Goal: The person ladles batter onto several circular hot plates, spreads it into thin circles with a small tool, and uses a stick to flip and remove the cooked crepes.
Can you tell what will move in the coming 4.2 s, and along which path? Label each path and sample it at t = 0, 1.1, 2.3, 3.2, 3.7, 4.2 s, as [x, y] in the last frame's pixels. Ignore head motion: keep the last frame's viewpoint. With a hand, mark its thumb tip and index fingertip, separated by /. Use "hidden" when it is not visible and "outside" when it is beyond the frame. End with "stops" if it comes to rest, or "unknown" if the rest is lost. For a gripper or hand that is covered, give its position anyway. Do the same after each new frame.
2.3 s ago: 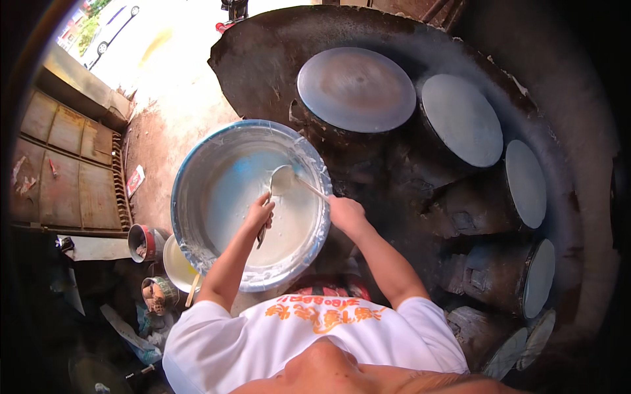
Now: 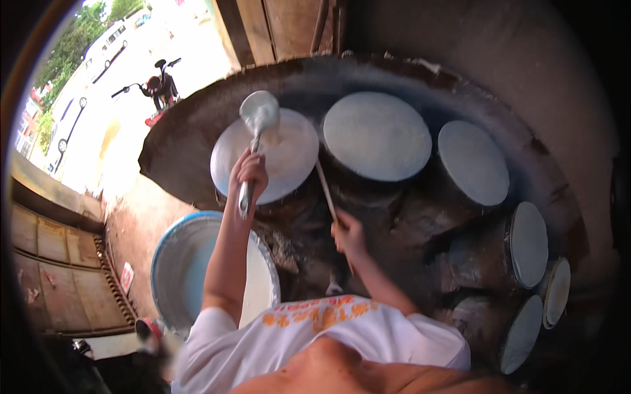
metal ladle: [253, 148] [245, 154] [223, 172] [209, 189] [217, 199] [233, 212]
flat wooden spreading stick: [330, 202] [295, 144] [258, 142] [248, 147] [262, 160] [296, 143]
left hand: [248, 148]/[242, 166] [247, 158]/[244, 141] [221, 180]/[220, 172] [222, 187]/[202, 185] [231, 198]/[210, 197] [247, 222]/[230, 214]
right hand: [332, 226]/[330, 213] [314, 178]/[311, 167] [284, 162]/[277, 159] [285, 146]/[276, 144] [305, 156]/[295, 155] [330, 151]/[319, 147]

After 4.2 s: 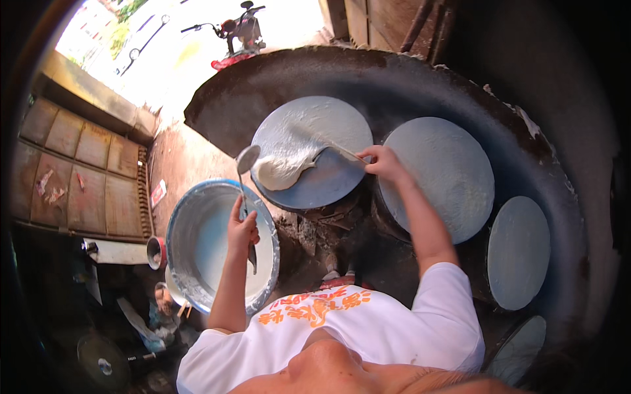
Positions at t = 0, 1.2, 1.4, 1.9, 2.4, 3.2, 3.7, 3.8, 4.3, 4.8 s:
metal ladle: [245, 205] [180, 235] [190, 241] [230, 229] [274, 201] [294, 191] [218, 224] [209, 230] hidden hidden
flat wooden spreading stick: [335, 148] [290, 202] [282, 216] [330, 178] [344, 194] [338, 222] [300, 203] [300, 216] [407, 379] outside
left hand: [254, 221]/[242, 204] [185, 255]/[180, 229] [195, 259]/[191, 231] [237, 247]/[231, 218] [273, 216]/[274, 189] [300, 184]/[293, 191] [209, 222]/[206, 242] [203, 224]/[198, 240] [300, 241]/[302, 238] outside
right hand: [369, 169]/[359, 159] [281, 215]/[288, 210] [279, 224]/[283, 215] [331, 204]/[335, 194] [357, 220]/[362, 207] [339, 241]/[340, 232] [316, 239]/[320, 229] [315, 250]/[319, 241] outside/[386, 392] outside

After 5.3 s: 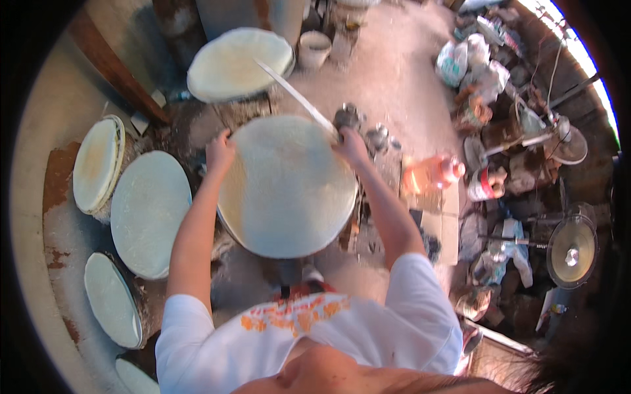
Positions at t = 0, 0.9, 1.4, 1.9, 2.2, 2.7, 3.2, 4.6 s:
flat wooden spreading stick: [301, 100] [412, 116] outside [308, 21] [303, 28] [168, 143] [177, 172] [170, 61]
thin round crepe: [287, 185] [287, 208] [214, 109] [235, 55] [238, 61] stops
thin round crepe: [150, 213] [150, 213] [150, 213] [150, 213] [150, 213] [150, 213] [146, 215] [123, 112]
left hand: [233, 143]/[227, 131] [204, 206]/[200, 205] [150, 76]/[151, 76] [201, 78]/[195, 79] [170, 102]/[171, 89] [160, 274]/[157, 259] [167, 266]/[162, 263] [88, 97]/[82, 98]
right hand: [332, 146]/[338, 136] [374, 181]/[384, 176] [290, 55]/[303, 50] [287, 60]/[286, 56] [303, 72]/[301, 70] [194, 185]/[202, 177] [206, 220]/[213, 216] [171, 117]/[179, 105]

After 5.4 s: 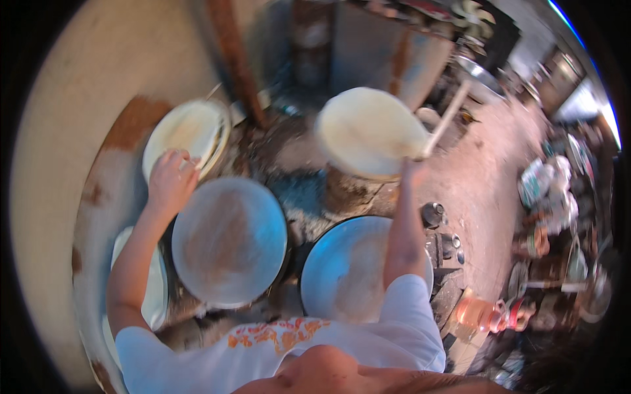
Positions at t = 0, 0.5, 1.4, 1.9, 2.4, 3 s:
flat wooden spreading stick: [444, 123] [213, 242] [133, 180] [171, 102] [232, 102] [136, 308]
thin round crepe: [148, 281] [130, 269] [84, 254] [111, 140] [177, 131] [136, 234]
left hand: [201, 173]/[203, 159] [158, 310]/[153, 299] [85, 238]/[82, 239] [117, 89]/[116, 84] [106, 185]/[105, 177] outside
right hand: [409, 158]/[417, 160] [248, 272]/[250, 256] [148, 227]/[155, 219] [167, 144]/[176, 141] [229, 133]/[236, 130] [169, 325]/[177, 318]

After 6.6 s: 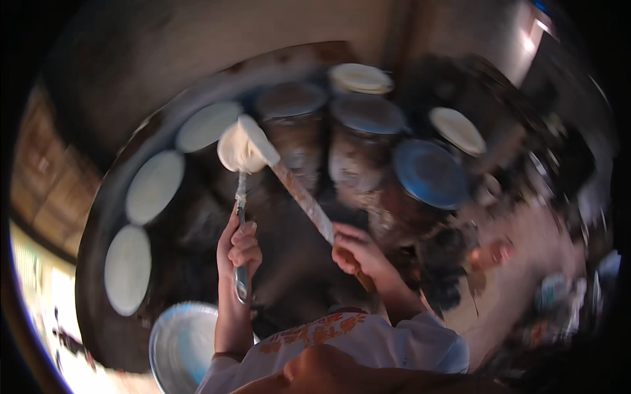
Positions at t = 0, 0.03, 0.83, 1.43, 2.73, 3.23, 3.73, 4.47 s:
metal ladle: [241, 205] [258, 190] [447, 185] [435, 172] [406, 155] [406, 150] [397, 151] [380, 162]
flat wooden spreading stick: [308, 202] [325, 184] [443, 219] [443, 200] [443, 164] [442, 163] [432, 163] [433, 176]
left hand: [239, 214]/[241, 209] [255, 204]/[260, 194] [445, 183]/[444, 185] [437, 177]/[442, 172] [403, 165]/[406, 155] [401, 153]/[406, 151] [397, 157]/[395, 150] [380, 175]/[380, 164]
right hand: [335, 238]/[322, 228] [355, 228]/[342, 216] [423, 234]/[431, 230] [422, 212]/[431, 207] [434, 188]/[435, 184] [442, 190]/[441, 186] [441, 191]/[438, 185] [449, 201]/[448, 194]

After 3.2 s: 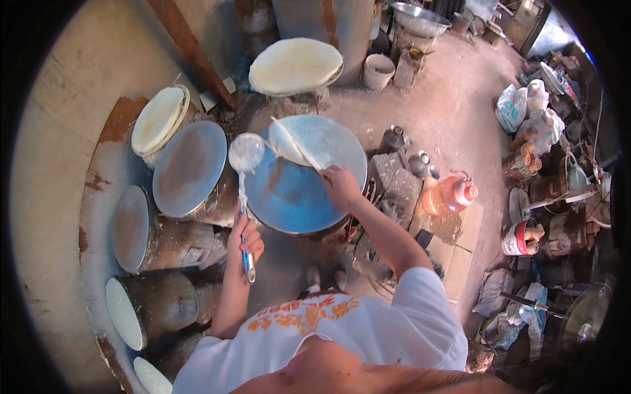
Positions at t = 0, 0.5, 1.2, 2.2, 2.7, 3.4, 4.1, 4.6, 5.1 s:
metal ladle: [244, 205] [235, 215] [235, 247] [194, 228] [167, 230] [221, 221] [266, 176] [270, 189] [200, 182]
flat wooden spreading stick: [301, 150] [289, 162] [303, 182] [248, 213] [294, 208] [316, 260] [352, 207] [314, 226] [288, 185]
left hand: [241, 218]/[244, 203] [242, 227]/[235, 212] [248, 265]/[237, 246] [186, 231]/[187, 241] [167, 254]/[169, 230] [217, 246]/[220, 217] [269, 175]/[271, 174] [282, 186]/[271, 193] [195, 179]/[189, 187]
right hand: [328, 183]/[323, 177] [326, 184]/[318, 180] [347, 190]/[339, 182] [248, 221]/[251, 212] [277, 226]/[284, 221] [315, 273]/[315, 265] [347, 238]/[350, 230] [310, 256]/[314, 248] [300, 231]/[304, 221]

